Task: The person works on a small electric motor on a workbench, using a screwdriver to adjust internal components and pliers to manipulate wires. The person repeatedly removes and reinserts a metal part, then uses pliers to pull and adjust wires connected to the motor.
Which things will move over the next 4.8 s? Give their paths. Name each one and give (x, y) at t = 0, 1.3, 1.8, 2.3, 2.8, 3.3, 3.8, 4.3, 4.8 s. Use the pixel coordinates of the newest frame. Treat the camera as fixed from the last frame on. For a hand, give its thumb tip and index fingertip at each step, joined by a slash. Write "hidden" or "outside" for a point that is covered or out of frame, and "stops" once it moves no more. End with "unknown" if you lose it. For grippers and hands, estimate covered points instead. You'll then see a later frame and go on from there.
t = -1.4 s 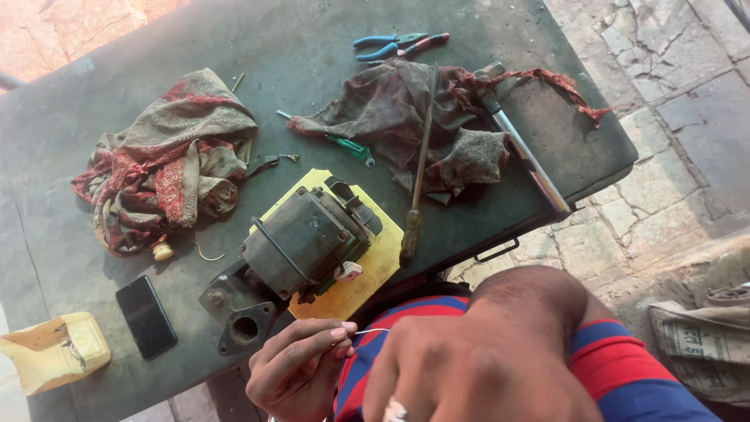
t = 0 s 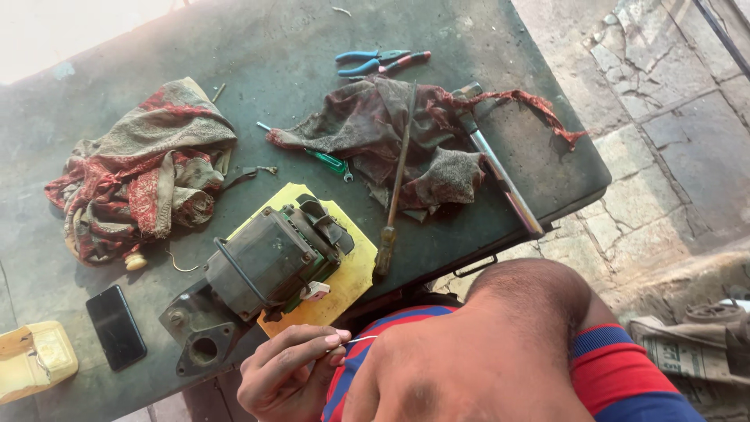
thin metal wire pin: (361, 339) (365, 300) (357, 300) (349, 287) (313, 255) (308, 257) (306, 260) (306, 261) (303, 251)
left hand: (344, 346)/(334, 335) (344, 311)/(341, 318) (350, 309)/(342, 308) (336, 294)/(333, 292) (344, 293)/(318, 273) (345, 296)/(320, 275) (347, 296)/(322, 276) stops
right hand: outside/(482, 401) (383, 297)/(379, 290) (373, 298)/(374, 294) (386, 281)/(375, 273) (333, 250)/(326, 248) (323, 254)/(315, 253) (316, 258)/(311, 252) (315, 260)/(307, 259) (317, 258)/(310, 252)

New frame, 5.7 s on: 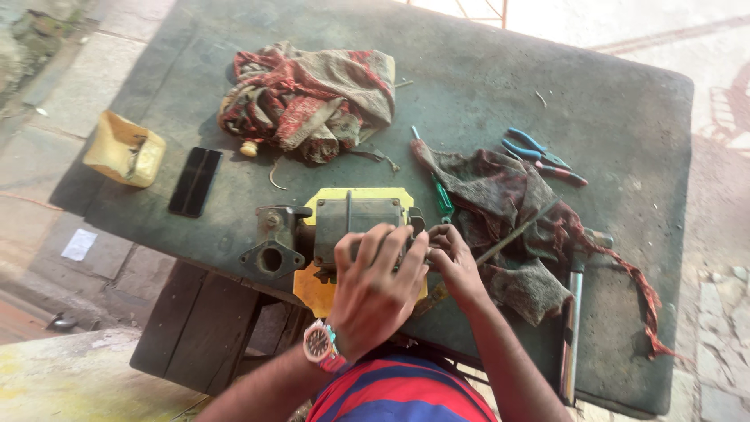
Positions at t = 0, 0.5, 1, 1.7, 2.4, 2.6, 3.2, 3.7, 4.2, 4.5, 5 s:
thin metal wire pin: hidden hidden hidden (431, 243) (435, 250) (440, 248) (448, 246) hidden hidden hidden hidden
left hand: (423, 268)/(421, 234) (411, 246)/(397, 212) (406, 236)/(394, 213) (418, 225)/(415, 207) (431, 244)/(437, 242) (437, 241)/(438, 238) (438, 238)/(449, 234) (433, 243)/(438, 243) (440, 241)/(449, 239) stops
right hand: (428, 250)/(428, 233) (428, 254)/(420, 232) (426, 250)/(436, 228) (439, 245)/(442, 238) (446, 241)/(442, 237) (446, 239)/(445, 235) (445, 229)/(444, 225) (442, 238)/(441, 226) stops

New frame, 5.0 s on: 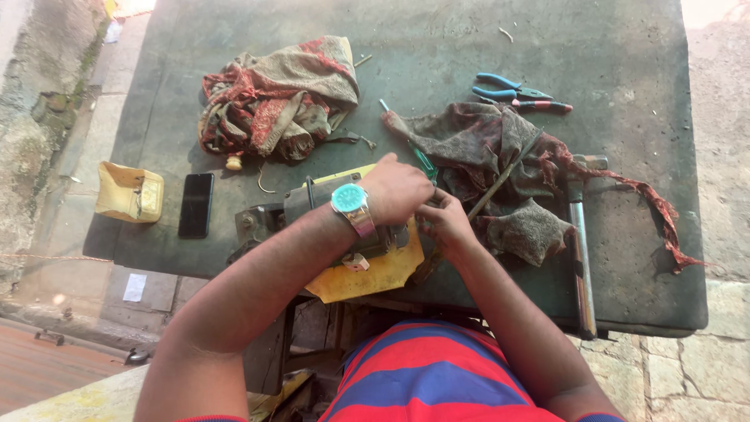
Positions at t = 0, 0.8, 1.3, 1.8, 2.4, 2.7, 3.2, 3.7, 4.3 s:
thin metal wire pin: hidden hidden (416, 204) hidden hidden hidden hidden (404, 207) (402, 196)
left hand: (409, 211)/(416, 205) (405, 208)/(413, 205) (406, 201)/(412, 191) (407, 192)/(403, 164) (382, 201)/(389, 197) (374, 214)/(388, 201) (374, 201)/(381, 195) (376, 197)/(378, 187) (388, 195)/(383, 186)

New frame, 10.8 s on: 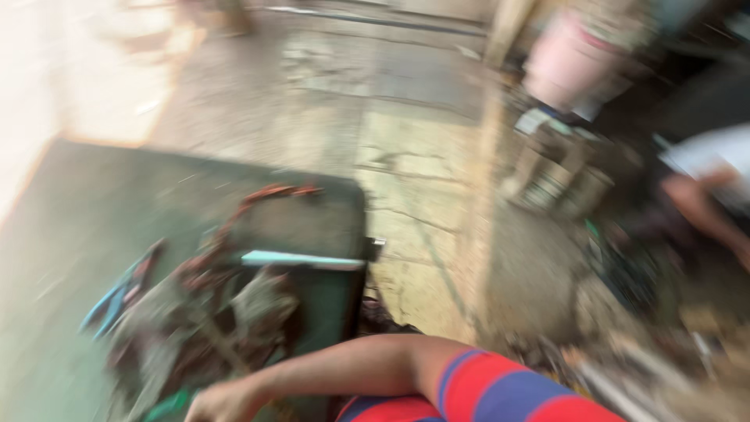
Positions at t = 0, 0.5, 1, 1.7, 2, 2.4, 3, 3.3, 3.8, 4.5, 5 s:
red and black handled pliers: (145, 268) (145, 268) (168, 277) (80, 303) outside (216, 409) (249, 334) (230, 367) outside (230, 420) outside
left hand: (225, 405)/(202, 399) outside outside outside outside outside/(272, 408) (329, 420)/(308, 406) outside outside outside outside
right hand: outside (217, 404)/(218, 400) (196, 274)/(191, 273) (157, 283)/(154, 267) (229, 388)/(221, 366) (276, 383)/(261, 355) (284, 315)/(274, 313) (280, 344)/(266, 350) (280, 367)/(228, 377) (296, 358)/(240, 365) (269, 381)/(232, 377)

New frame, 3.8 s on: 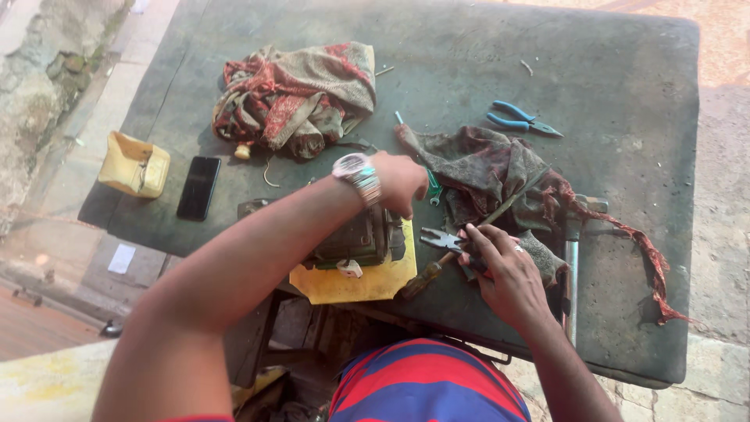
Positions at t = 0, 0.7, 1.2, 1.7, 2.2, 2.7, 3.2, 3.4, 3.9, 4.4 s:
red and black handled pliers: (461, 246) (454, 245) (450, 237) (449, 229) (445, 228) (449, 229) (479, 254) (462, 247) (452, 244) (444, 246)
left hand: (408, 217)/(415, 197) (402, 216)/(416, 196) (402, 199)/(411, 190) (403, 196)/(408, 191) (399, 202)/(407, 200) (402, 201)/(410, 197) (400, 194)/(402, 192) (404, 194)/(406, 193) (410, 192)/(409, 193) (410, 193)/(417, 191)
right hand: (476, 266)/(472, 221) (477, 275)/(476, 226) (461, 255)/(467, 221) (455, 245)/(451, 214) (452, 241)/(446, 216) (452, 243)/(447, 240) (466, 259)/(460, 238) (453, 260)/(445, 238) (453, 265)/(445, 235) (459, 271)/(448, 234)

